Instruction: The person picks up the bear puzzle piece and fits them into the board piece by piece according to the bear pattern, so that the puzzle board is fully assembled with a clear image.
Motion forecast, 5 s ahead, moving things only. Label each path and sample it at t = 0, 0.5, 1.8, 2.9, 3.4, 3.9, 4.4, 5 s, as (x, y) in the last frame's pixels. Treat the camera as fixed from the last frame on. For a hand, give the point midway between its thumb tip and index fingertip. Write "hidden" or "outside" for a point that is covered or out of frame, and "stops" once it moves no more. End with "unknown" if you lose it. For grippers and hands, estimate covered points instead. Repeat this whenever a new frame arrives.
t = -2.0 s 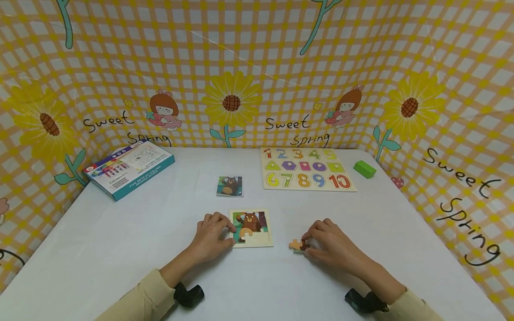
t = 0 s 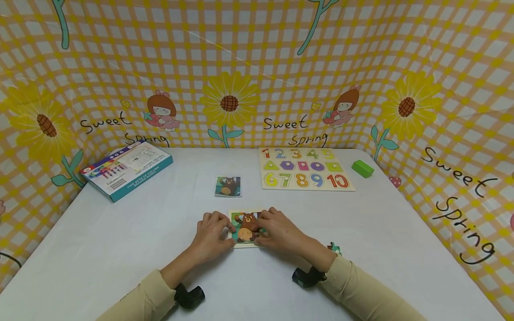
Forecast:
right hand: (268, 235) (268, 235) (268, 236) (268, 236) (273, 235) (307, 239) (336, 247) (349, 251)

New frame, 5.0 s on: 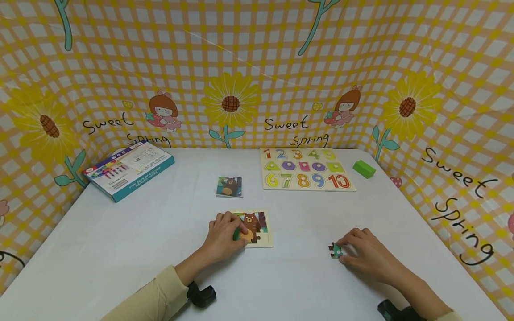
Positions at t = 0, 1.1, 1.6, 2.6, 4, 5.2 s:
teal and brown puzzle piece: (337, 251) (311, 243) (281, 238) (265, 236) stops
left hand: (260, 237) (259, 237) (259, 237) (260, 237) (271, 236) (272, 236)
right hand: (350, 251) (327, 244) (298, 239) (280, 236) stops

